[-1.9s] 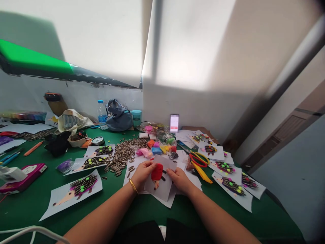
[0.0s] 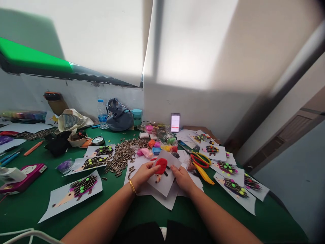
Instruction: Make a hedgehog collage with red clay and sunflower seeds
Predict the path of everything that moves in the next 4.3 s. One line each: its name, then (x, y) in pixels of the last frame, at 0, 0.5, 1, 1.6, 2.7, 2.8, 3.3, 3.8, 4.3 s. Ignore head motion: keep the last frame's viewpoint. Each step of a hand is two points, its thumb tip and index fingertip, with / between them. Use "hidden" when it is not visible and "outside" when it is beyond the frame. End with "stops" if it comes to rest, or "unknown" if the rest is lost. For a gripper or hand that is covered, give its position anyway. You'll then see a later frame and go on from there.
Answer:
white card with red clay hedgehog: (164, 173) (163, 172) (163, 172) (163, 175) (160, 181) (160, 182) (161, 179) (160, 180) (163, 174)
left hand: (162, 166)/(162, 169) (164, 171)/(161, 162) (161, 167)/(161, 167) (160, 165)/(160, 166) (162, 168)/(161, 167) (163, 170)/(161, 165) (165, 172)/(161, 164) stops
right hand: (170, 165)/(167, 170) (170, 165)/(165, 169) (170, 165)/(167, 170) (169, 167)/(165, 172) (166, 172)/(163, 176) (166, 173)/(163, 177) (167, 170)/(164, 175) (166, 171)/(163, 175) (169, 167)/(165, 171)

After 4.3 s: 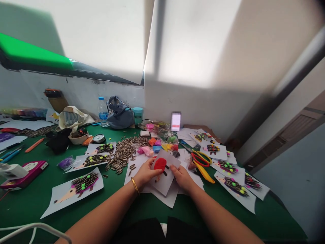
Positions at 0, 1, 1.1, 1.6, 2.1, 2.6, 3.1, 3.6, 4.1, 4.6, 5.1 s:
white card with red clay hedgehog: (164, 172) (164, 169) (164, 169) (163, 169) (163, 166) (165, 163) (165, 164) (166, 162) stops
left hand: (166, 170)/(161, 160) (163, 168)/(163, 167) (163, 167)/(163, 165) (164, 167)/(161, 160) (161, 161)/(159, 161) (163, 156)/(162, 157) (162, 157)/(162, 156) (161, 157)/(161, 156) (159, 155)/(158, 155) (160, 156)/(161, 158) (160, 153)/(160, 159)

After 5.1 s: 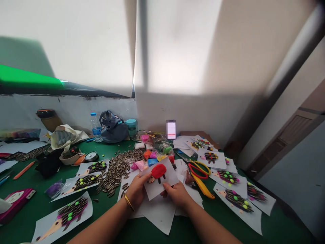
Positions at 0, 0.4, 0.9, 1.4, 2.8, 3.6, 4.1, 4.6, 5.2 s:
white card with red clay hedgehog: (159, 178) (159, 178) (158, 179) (160, 186) (154, 194) (154, 194) (156, 193) stops
right hand: (162, 182)/(162, 193) (161, 182)/(162, 191) (161, 183)/(161, 191) (171, 177)/(171, 170) (155, 209)/(154, 189) (152, 210)/(152, 188) (162, 195)/(162, 178) (167, 197)/(161, 181) (170, 193)/(166, 178)

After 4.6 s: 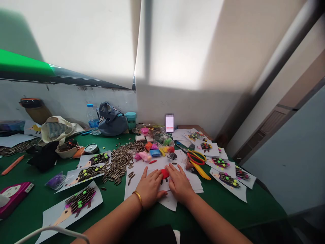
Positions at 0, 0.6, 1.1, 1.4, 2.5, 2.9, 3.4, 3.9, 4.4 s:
white card with red clay hedgehog: (162, 178) (162, 179) (160, 180) (163, 174) (157, 184) (157, 186) (156, 188) (159, 182) (163, 178)
left hand: (167, 193)/(165, 175) (154, 175)/(157, 167) (148, 171)/(150, 172) (150, 166)/(151, 168) (161, 176)/(159, 177) (164, 178)/(160, 178) (163, 176)/(159, 178) (160, 167)/(158, 173) (153, 169)/(154, 166)
right hand: (171, 180)/(164, 168) (174, 177)/(169, 165) (174, 177)/(169, 165) (173, 170)/(174, 161) (169, 178)/(166, 181) (169, 179)/(165, 182) (168, 180)/(167, 185) (171, 174)/(169, 178) (178, 175)/(177, 165)

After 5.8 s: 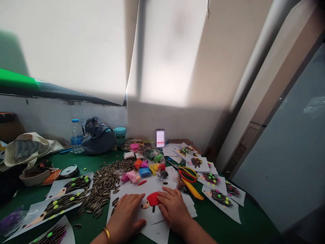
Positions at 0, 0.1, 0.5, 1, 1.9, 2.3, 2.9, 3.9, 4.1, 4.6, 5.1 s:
handful of sunflower seeds: hidden hidden hidden hidden (106, 185) (106, 185) (110, 179) (101, 176) (101, 176) (95, 184) (126, 189)
white paper sheet: (122, 192) (122, 192) (122, 192) (122, 192) (122, 192) (122, 192) (124, 202) (120, 197) (117, 196) stops
left hand: (141, 222)/(145, 195) (141, 221)/(146, 195) (143, 220)/(147, 196) (148, 218)/(150, 197) (140, 202)/(140, 193) (125, 192)/(122, 183) (119, 178)/(116, 181) (104, 169)/(105, 175) (104, 169)/(104, 175) (94, 173)/(93, 176) (127, 178)/(124, 180)
right hand: (160, 205)/(155, 198) (160, 205)/(154, 198) (159, 207)/(154, 198) (166, 199)/(159, 193) (164, 203)/(158, 195) (166, 200)/(161, 192) (168, 202)/(160, 193) stops

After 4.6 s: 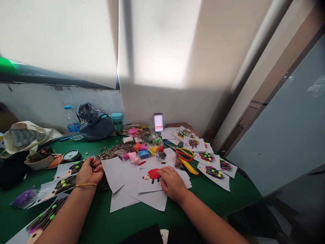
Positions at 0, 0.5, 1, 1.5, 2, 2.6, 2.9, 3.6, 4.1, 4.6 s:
handful of sunflower seeds: (94, 165) (123, 168) (131, 175) (136, 180) (139, 179) (138, 181) (137, 185) (138, 186) hidden hidden
left hand: (94, 157)/(93, 159) (125, 159)/(122, 161) (134, 165)/(133, 167) (141, 169)/(141, 170) (143, 170)/(143, 171) (144, 171)/(144, 171) (146, 177)/(145, 170) (151, 180)/(149, 174) (155, 178)/(152, 182) (155, 179)/(153, 185)
right hand: (163, 179)/(156, 172) (163, 178)/(156, 171) (164, 178)/(156, 171) (146, 193)/(139, 178) (146, 196)/(138, 185) (147, 194)/(140, 184) (150, 192)/(142, 181) (154, 182)/(150, 181) (157, 180)/(153, 179) (156, 180)/(153, 181)

